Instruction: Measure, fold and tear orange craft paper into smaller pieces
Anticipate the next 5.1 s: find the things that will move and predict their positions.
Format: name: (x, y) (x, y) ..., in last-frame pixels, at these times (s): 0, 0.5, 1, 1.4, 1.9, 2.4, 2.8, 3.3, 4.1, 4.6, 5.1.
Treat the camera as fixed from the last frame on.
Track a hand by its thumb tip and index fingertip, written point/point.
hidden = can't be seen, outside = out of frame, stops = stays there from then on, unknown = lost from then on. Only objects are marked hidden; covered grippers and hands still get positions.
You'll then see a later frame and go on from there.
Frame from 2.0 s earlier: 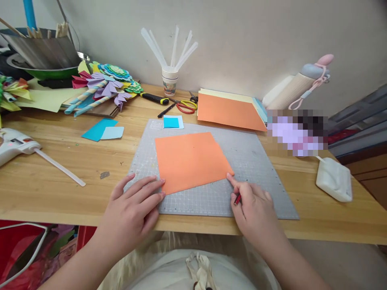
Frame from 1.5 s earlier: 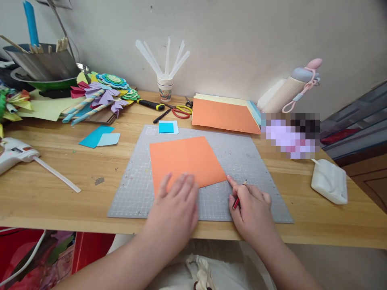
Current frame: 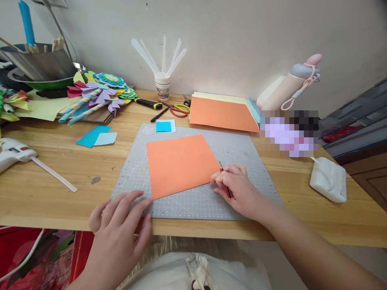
short red and black pencil: (225, 181) (225, 187) (220, 184) (222, 186) (240, 171) (243, 170) (242, 171) (243, 172) (242, 172) (235, 178) (203, 220)
left hand: (146, 218)/(151, 203) (139, 202)/(143, 191) (143, 201)/(146, 191) (177, 195)/(183, 193) (209, 186)/(209, 186) (199, 179)/(201, 184) (191, 191)/(192, 196) (189, 189)/(190, 197) (188, 191)/(189, 197) (202, 200)/(201, 204) (167, 199)/(177, 195)
right hand: (223, 187)/(224, 191) (232, 193)/(222, 196) (230, 191)/(219, 192) (227, 190)/(221, 192) (228, 170)/(235, 173) (230, 170)/(236, 172) (230, 171)/(235, 172) (230, 172)/(236, 173) (230, 172)/(236, 173) (223, 180)/(231, 184) (197, 223)/(196, 221)

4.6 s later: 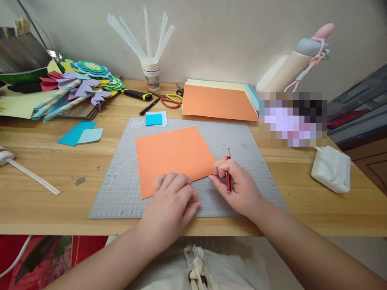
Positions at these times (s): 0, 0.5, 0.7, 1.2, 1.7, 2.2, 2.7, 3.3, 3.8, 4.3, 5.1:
short red and black pencil: (229, 173) (194, 220) (211, 207) (197, 191) (197, 191) (198, 191) (198, 185) (200, 192) (206, 186) (206, 187) (202, 193)
left hand: (194, 198)/(193, 202) (155, 199)/(165, 194) (154, 202)/(165, 193) (158, 197)/(164, 187) stops
right hand: (215, 176)/(224, 180) (187, 222)/(187, 221) (199, 209)/(201, 210) (199, 200)/(194, 202) (202, 201)/(195, 201) (198, 199)/(195, 202) (190, 193)/(193, 192) (195, 198)/(195, 201) (198, 194)/(201, 196) (196, 192)/(201, 198) (196, 195)/(201, 200)

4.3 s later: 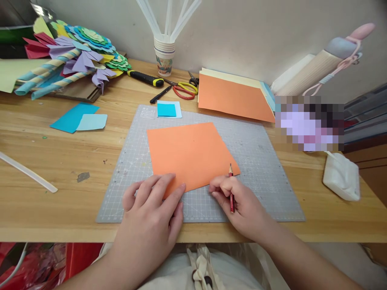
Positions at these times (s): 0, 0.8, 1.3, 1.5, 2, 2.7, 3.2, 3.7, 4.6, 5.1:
short red and black pencil: (232, 190) (227, 196) (296, 201) (343, 204) (272, 225) (270, 179) (275, 175) stops
left hand: (177, 200)/(184, 190) (177, 200)/(184, 190) (249, 261)/(238, 212) (263, 271)/(259, 227) (236, 237)/(254, 233) (178, 175)/(174, 161) (163, 201)/(167, 184) (155, 167)/(153, 147) (207, 163)/(200, 142) (196, 157)/(184, 138)
right hand: (219, 195)/(229, 203) (218, 198)/(229, 205) (275, 189)/(291, 200) (320, 189)/(332, 205) (264, 219)/(262, 220) (286, 182)/(267, 175) (255, 237)/(242, 227) (271, 223)/(260, 217) (222, 184)/(219, 155) (216, 183)/(217, 152)

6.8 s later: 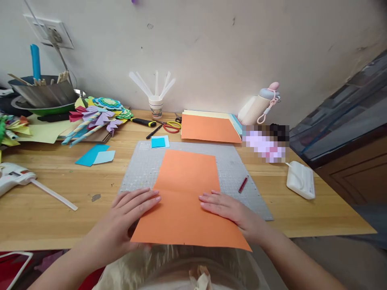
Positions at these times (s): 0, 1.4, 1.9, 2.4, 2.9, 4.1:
orange craft paper sheet: (188, 196) (186, 177) stops
left hand: (150, 237)/(160, 201) (176, 206)/(186, 195) (176, 207)/(184, 199) (176, 208)/(183, 201) (177, 208)/(182, 202) (144, 222)/(148, 206)
right hand: (217, 226)/(200, 206) (220, 193)/(224, 187) (191, 218)/(187, 203) (188, 223)/(187, 203) (224, 221)/(216, 206) (225, 225)/(219, 207)

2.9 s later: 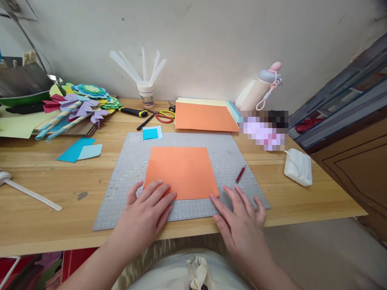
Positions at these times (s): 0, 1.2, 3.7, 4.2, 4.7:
left hand: (170, 204)/(176, 197) (134, 221)/(139, 204) (173, 208)/(177, 199) (185, 215)/(188, 197) (159, 215)/(163, 200)

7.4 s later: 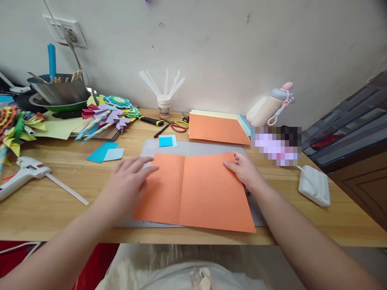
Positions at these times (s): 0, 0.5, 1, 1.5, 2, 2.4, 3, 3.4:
orange craft paper sheet: (187, 190) (193, 187) (194, 187) (194, 186) (194, 187) (195, 186) (197, 180) (197, 180)
left hand: (143, 177)/(158, 170) (185, 167)/(184, 158) (187, 166)/(186, 155) (180, 168)/(184, 160) (181, 172)/(183, 160) (179, 177)/(180, 165) (184, 180)/(184, 166) (182, 179)/(184, 166)
right hand: (223, 161)/(223, 158) (230, 160)/(231, 152) (231, 164)/(228, 156) (233, 165)/(235, 158) (235, 171)/(234, 160) (238, 180)/(239, 171) (238, 179)/(237, 174) (239, 182)/(238, 177)

